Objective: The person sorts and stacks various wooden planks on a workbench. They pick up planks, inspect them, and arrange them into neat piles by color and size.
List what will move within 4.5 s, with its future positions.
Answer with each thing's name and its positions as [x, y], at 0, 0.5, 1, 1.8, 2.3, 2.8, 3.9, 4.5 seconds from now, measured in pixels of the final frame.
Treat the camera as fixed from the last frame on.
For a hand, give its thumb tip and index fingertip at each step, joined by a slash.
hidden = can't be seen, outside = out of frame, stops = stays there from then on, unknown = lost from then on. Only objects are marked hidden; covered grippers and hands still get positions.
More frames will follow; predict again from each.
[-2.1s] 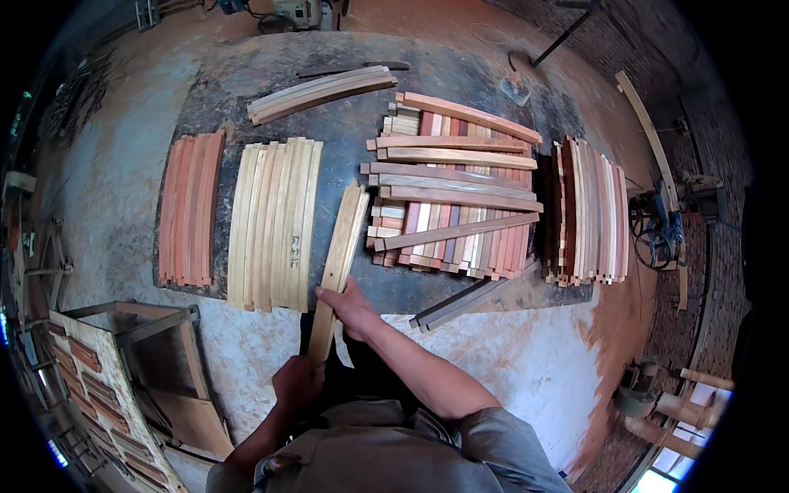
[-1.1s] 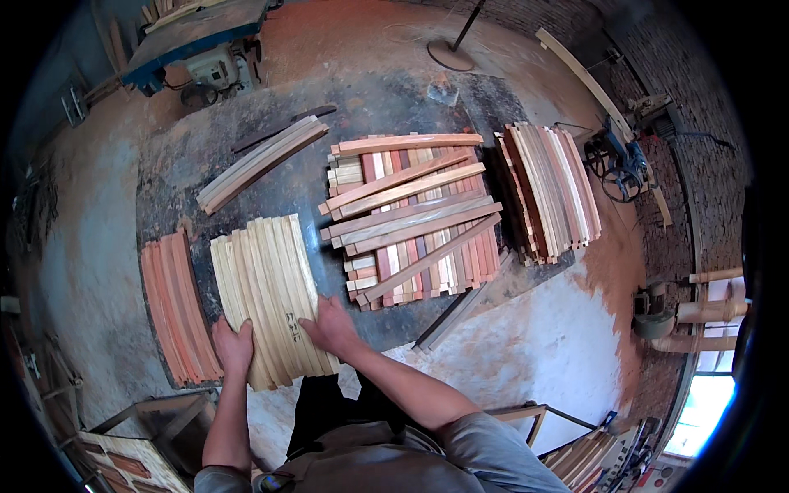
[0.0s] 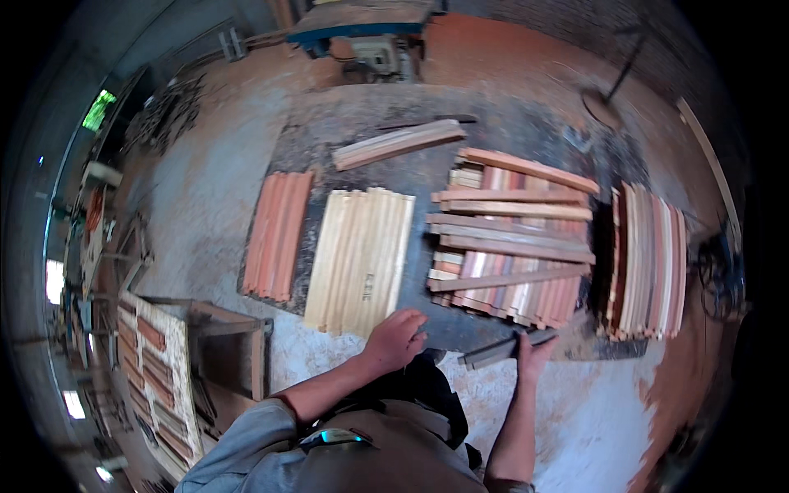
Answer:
pair of dark grey-brown slats: [512, 348] [529, 349] [522, 351] [529, 345] [508, 346] [507, 346] [509, 373] [516, 348]
grey wooden slat: [509, 232] [509, 232] [509, 232] [509, 232] [508, 235] [490, 229] [521, 352] [518, 338]
left hand: [422, 335]/[422, 318] [382, 301]/[384, 287] [420, 304]/[430, 290] [463, 379]/[483, 342] [429, 225]/[421, 223] [410, 216]/[414, 215] [455, 381]/[466, 357] [451, 353]/[469, 323]
right hand: [523, 333]/[556, 332] [533, 331]/[551, 338] [533, 346]/[533, 343] [522, 339]/[515, 340] [509, 336]/[505, 340] [517, 342]/[510, 329] [533, 365]/[514, 344] [505, 356]/[508, 362]

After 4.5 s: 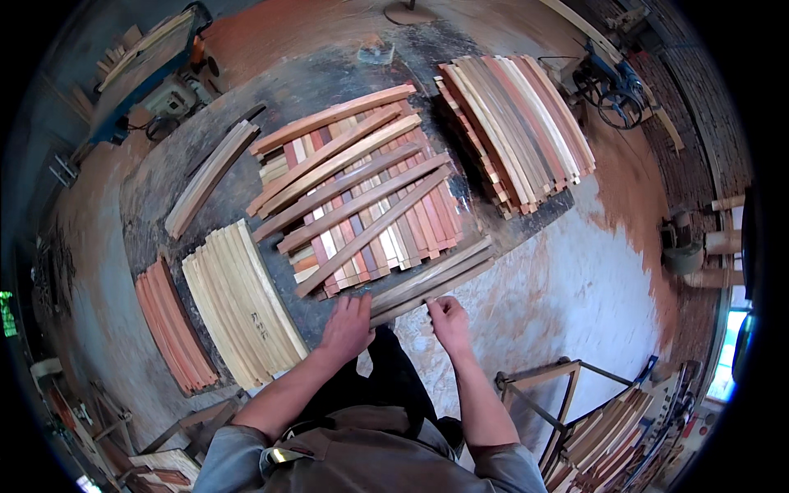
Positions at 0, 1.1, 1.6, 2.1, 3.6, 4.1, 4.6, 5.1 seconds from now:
bunch of brown slats: [362, 201] [378, 203] [382, 205] [368, 214] [144, 193] [147, 201] stops
single tan-brown slat: [216, 180] [216, 180] [216, 180] [216, 180] [216, 180] [221, 169] [218, 179] [130, 203]
left hand: [373, 330]/[367, 294] [319, 261]/[314, 244] [341, 250]/[332, 222] [309, 215]/[307, 212] [154, 210]/[140, 219] [193, 203]/[183, 190] [205, 208]/[201, 202] [133, 218]/[130, 226]
right hand: [426, 300]/[435, 301] [381, 297]/[390, 280] [378, 298]/[389, 281] [384, 296]/[394, 281] [398, 304]/[413, 292] [400, 308]/[413, 294] [402, 307]/[409, 286] [401, 305]/[416, 295]

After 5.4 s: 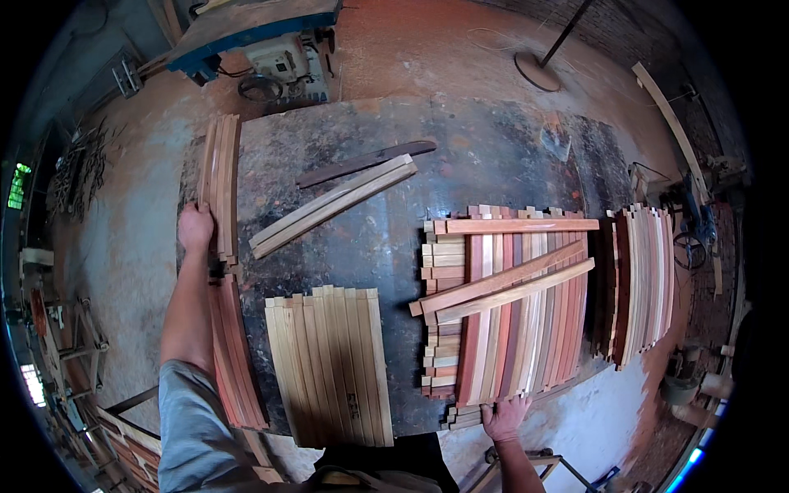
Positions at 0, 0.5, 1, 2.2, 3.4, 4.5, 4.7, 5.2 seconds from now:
pair of pale grey slats: [333, 205] [343, 200] [350, 207] [364, 201] stops
light tan slat: [513, 293] [513, 293] [513, 293] [532, 286] [428, 330] [508, 328] stops
orange-brown slat: [499, 279] [499, 279] [499, 279] [499, 279] [499, 279] [525, 274] [521, 264] [544, 246]
salmon-orange slat: [518, 226] [518, 226] [518, 226] [518, 226] [518, 226] [518, 226] [518, 226] [536, 224]
left hand: [202, 201]/[197, 206] [274, 215]/[260, 193] [315, 233]/[325, 220] [465, 315]/[465, 299] [395, 376]/[424, 395] [463, 314]/[464, 291] [449, 290]/[449, 272] [478, 253]/[483, 227]
right hand: [484, 410]/[496, 400] [483, 408]/[494, 404] [476, 406]/[491, 398] [471, 402]/[485, 390] [476, 397]/[490, 384] [474, 399]/[488, 390] stops

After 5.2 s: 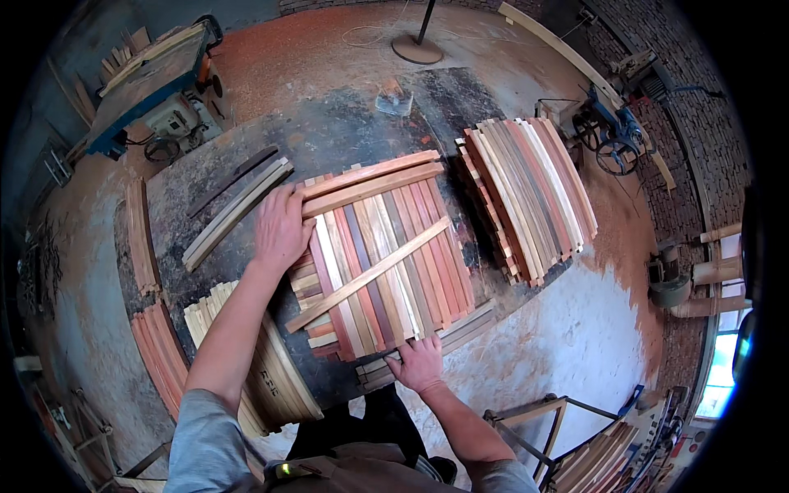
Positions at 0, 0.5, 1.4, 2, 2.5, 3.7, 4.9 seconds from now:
light tan slat: [367, 275] [367, 275] [367, 275] [367, 275] [367, 275] [367, 275] [302, 276]
orange-brown slat: [366, 190] [363, 206] [284, 286] [189, 381] [151, 372] [155, 383] [155, 383]
salmon-orange slat: [361, 176] [359, 197] [260, 294] [178, 389] [144, 377] [150, 386] [150, 386]
left hand: [310, 217]/[302, 195] [296, 240]/[297, 218] [269, 368]/[244, 354] [203, 410]/[216, 409] [175, 412]/[165, 411] [257, 353]/[240, 328] [319, 341]/[306, 328]
right hand: [387, 359]/[400, 349] [388, 360]/[399, 346] [401, 348]/[411, 331] [402, 346]/[411, 330] [404, 345]/[414, 328] [392, 366]/[400, 349] [350, 348]/[351, 353]

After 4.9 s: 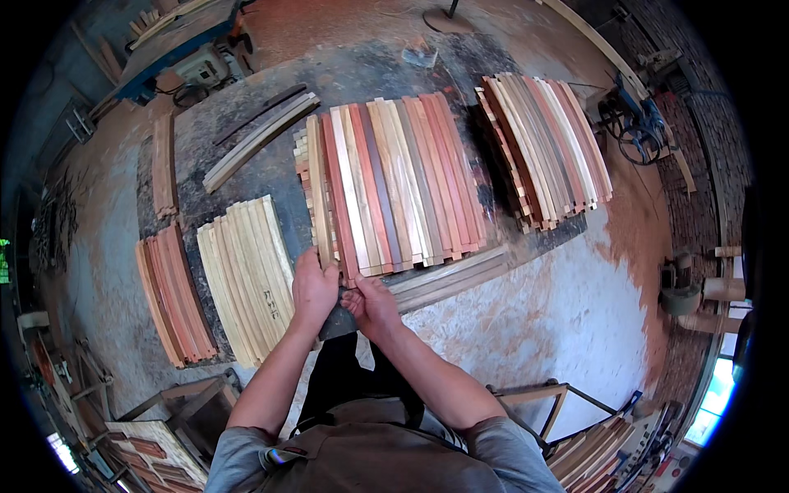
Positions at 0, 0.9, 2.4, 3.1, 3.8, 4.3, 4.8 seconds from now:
pair of red slats: [337, 197] [334, 201] [359, 218] [349, 228] [169, 297] [168, 292] [173, 298]
left hand: [328, 261]/[317, 248] [350, 275]/[349, 269] [365, 293]/[369, 284] [370, 293]/[378, 287] [201, 344]/[185, 343] [182, 339]/[167, 338] [227, 299]/[214, 286]
right hand: [358, 273]/[359, 279] [392, 265]/[395, 272] [358, 315]/[362, 300] [380, 210]/[344, 236] [345, 282]/[338, 278] [438, 274]/[432, 277] [467, 257]/[462, 256]

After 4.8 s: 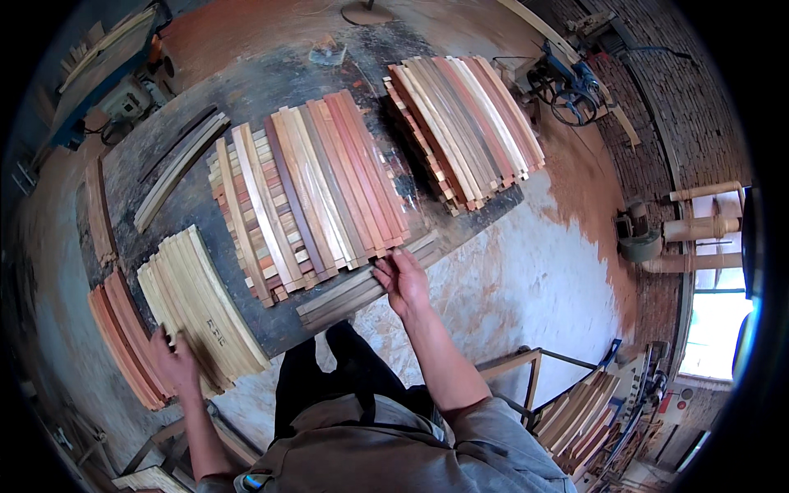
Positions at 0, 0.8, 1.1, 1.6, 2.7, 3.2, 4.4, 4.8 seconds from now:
bundle of pinkish-red slats: [359, 173] [359, 173] [359, 173] [359, 170] [361, 171] [380, 197] [352, 227] [195, 316]
left hand: [176, 336]/[162, 325] [348, 289]/[345, 276] [363, 288]/[358, 277] [365, 284]/[359, 274] [364, 268]/[353, 250] [378, 253]/[372, 258] [373, 294]/[370, 275] [235, 369]/[233, 345]
right hand: [397, 251]/[391, 250] [395, 230]/[399, 221] [382, 234]/[396, 220] [376, 237]/[394, 222] [370, 238]/[400, 226] [400, 266]/[426, 250] [383, 261]/[384, 235] [231, 341]/[230, 309]

